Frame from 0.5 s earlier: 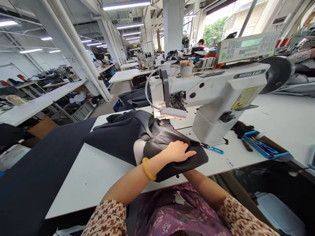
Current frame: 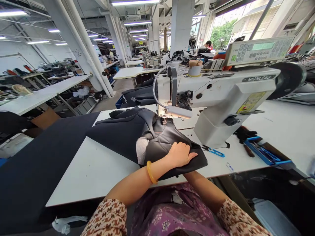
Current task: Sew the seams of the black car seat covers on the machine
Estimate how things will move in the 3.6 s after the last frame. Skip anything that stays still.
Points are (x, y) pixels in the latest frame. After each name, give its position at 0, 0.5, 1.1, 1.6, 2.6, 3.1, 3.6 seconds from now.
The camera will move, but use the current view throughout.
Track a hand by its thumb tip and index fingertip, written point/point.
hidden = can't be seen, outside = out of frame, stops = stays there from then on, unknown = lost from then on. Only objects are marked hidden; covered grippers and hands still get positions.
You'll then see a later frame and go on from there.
black car seat cover: (147, 138) (151, 135) (153, 133) (154, 130) (153, 129) stops
left hand: (198, 153)/(187, 151) (177, 169)/(163, 164) (161, 171)/(169, 178) (166, 140)/(168, 132) (160, 134)/(163, 129) (159, 130)/(162, 127) (154, 126)/(160, 128)

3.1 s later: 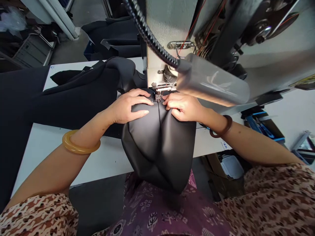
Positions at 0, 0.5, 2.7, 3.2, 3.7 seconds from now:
black car seat cover: (135, 108) (134, 107) (101, 135) (104, 132) (106, 124)
left hand: (147, 112)/(152, 105) (137, 104)/(148, 107) (128, 122)/(131, 118) (169, 136)/(167, 140) unknown
right hand: (171, 109)/(168, 113) (176, 110)/(164, 114) (172, 135)/(179, 125) (178, 144)/(179, 143) (179, 133)/(180, 135)

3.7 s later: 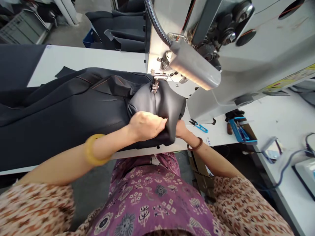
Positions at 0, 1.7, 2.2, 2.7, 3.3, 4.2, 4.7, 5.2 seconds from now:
black car seat cover: (101, 110) (104, 112) (105, 105) (104, 112) (101, 113) (110, 114) (107, 114) (102, 114)

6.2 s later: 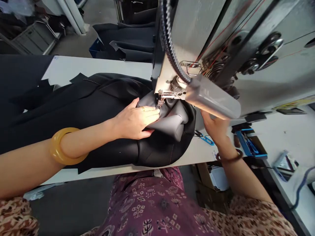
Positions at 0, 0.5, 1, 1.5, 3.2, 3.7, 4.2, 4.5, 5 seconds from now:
black car seat cover: (113, 121) (114, 115) (111, 116) (111, 118) (103, 125) (104, 125) (111, 127) (110, 127) (105, 118)
left hand: (150, 129)/(159, 117) (147, 119)/(157, 116) (148, 115)/(151, 116) (148, 123)/(151, 123) (157, 123)/(152, 123) unknown
right hand: (198, 109)/(198, 105) (170, 131)/(166, 130) (170, 128)/(170, 125) (168, 136)/(166, 123) unknown

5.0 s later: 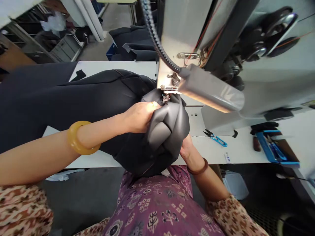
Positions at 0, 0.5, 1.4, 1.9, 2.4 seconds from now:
black car seat cover: (114, 113) (123, 131) (118, 132) (119, 132) (119, 128)
left hand: (158, 123)/(160, 115) (158, 121)/(165, 113) (158, 121)/(163, 114) (159, 115)/(161, 110) unknown

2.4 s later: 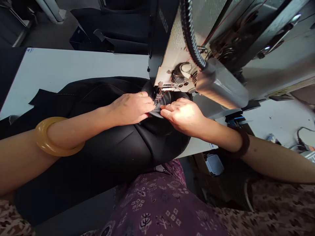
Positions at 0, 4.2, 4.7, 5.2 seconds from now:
black car seat cover: (108, 134) hidden (113, 144) (113, 143)

